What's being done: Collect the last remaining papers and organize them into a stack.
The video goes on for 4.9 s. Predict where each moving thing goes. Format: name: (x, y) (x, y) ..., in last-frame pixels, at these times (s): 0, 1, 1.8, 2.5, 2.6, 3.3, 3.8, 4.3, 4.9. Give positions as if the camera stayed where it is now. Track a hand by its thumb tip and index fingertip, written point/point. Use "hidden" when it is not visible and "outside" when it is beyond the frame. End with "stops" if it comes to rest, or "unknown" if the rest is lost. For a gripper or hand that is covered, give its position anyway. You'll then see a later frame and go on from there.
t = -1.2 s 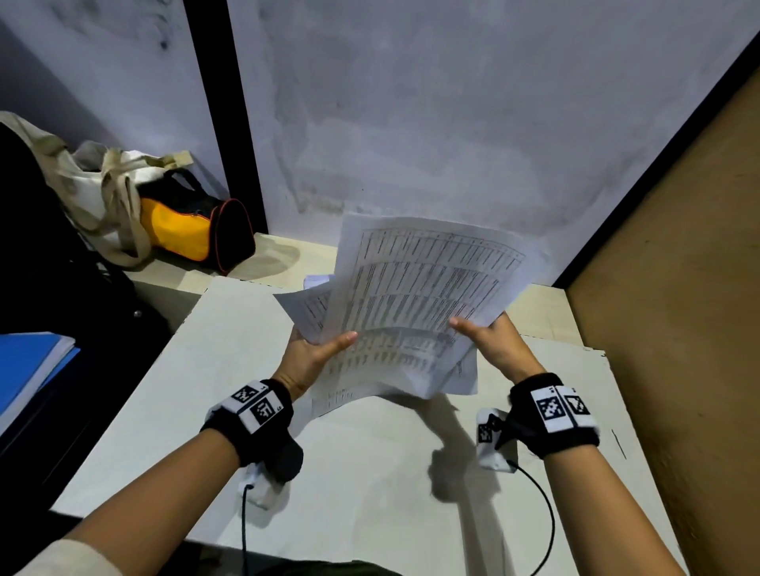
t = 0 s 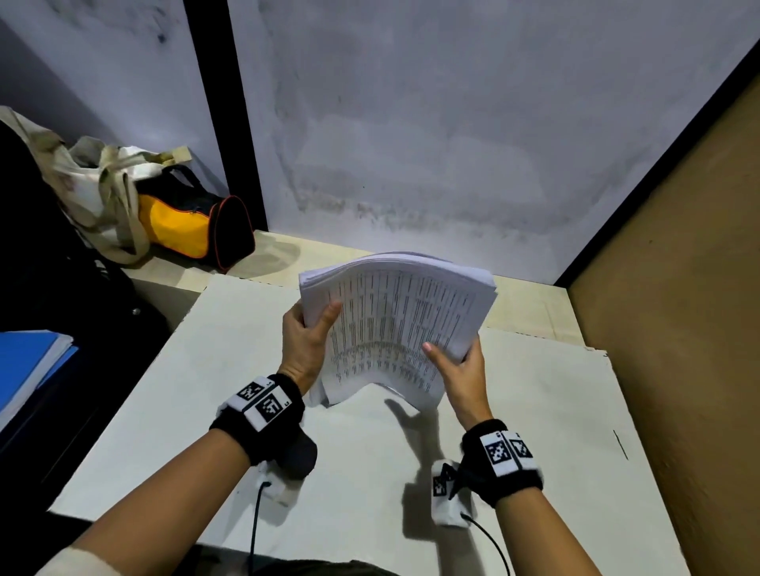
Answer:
stack of printed white papers: (389, 327) (387, 324) (385, 340) (377, 342) (375, 342) (447, 332) (423, 346) (407, 370) (403, 353)
left hand: (345, 302)/(340, 297) (334, 271)/(337, 255) (360, 311)/(351, 290) (363, 302)/(358, 288) (356, 301)/(358, 292) (335, 349)/(317, 352) (340, 332)/(338, 330) (332, 357)/(326, 345) (391, 322)/(385, 303)
right hand: (417, 340)/(445, 316) (452, 281)/(460, 275) (434, 305)/(450, 282) (370, 307)/(371, 254) (362, 298)/(367, 258) (514, 269)/(516, 258) (488, 368)/(493, 359) (469, 378)/(477, 372) (408, 288)/(401, 285)

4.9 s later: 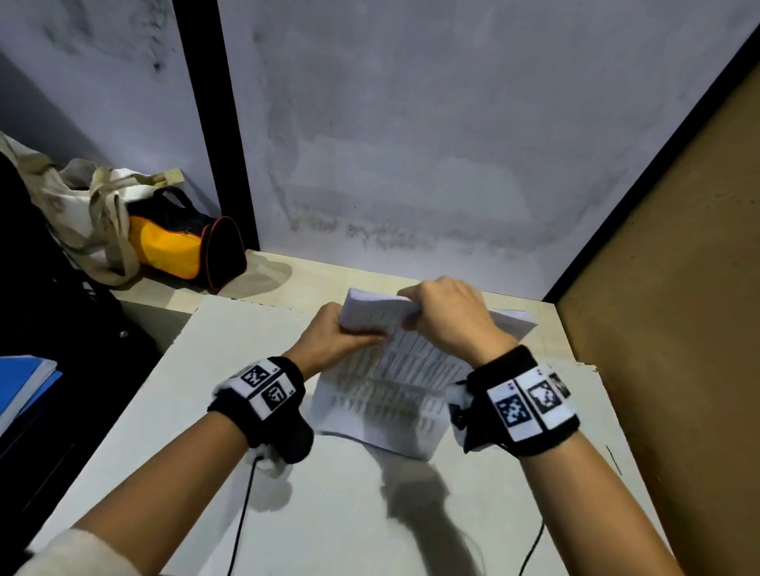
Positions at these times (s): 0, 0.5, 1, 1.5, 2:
stack of printed white papers: (398, 374) (397, 369) (403, 357) (426, 364) (447, 421)
left hand: (386, 343)/(380, 324) (365, 331)/(372, 318) (369, 336)/(366, 327) (389, 381)/(374, 388) (404, 425)/(389, 390)
right hand: (402, 310)/(395, 307) (462, 331)/(473, 332) (448, 346)/(456, 334) (466, 401)/(465, 394) (494, 442)/(508, 438)

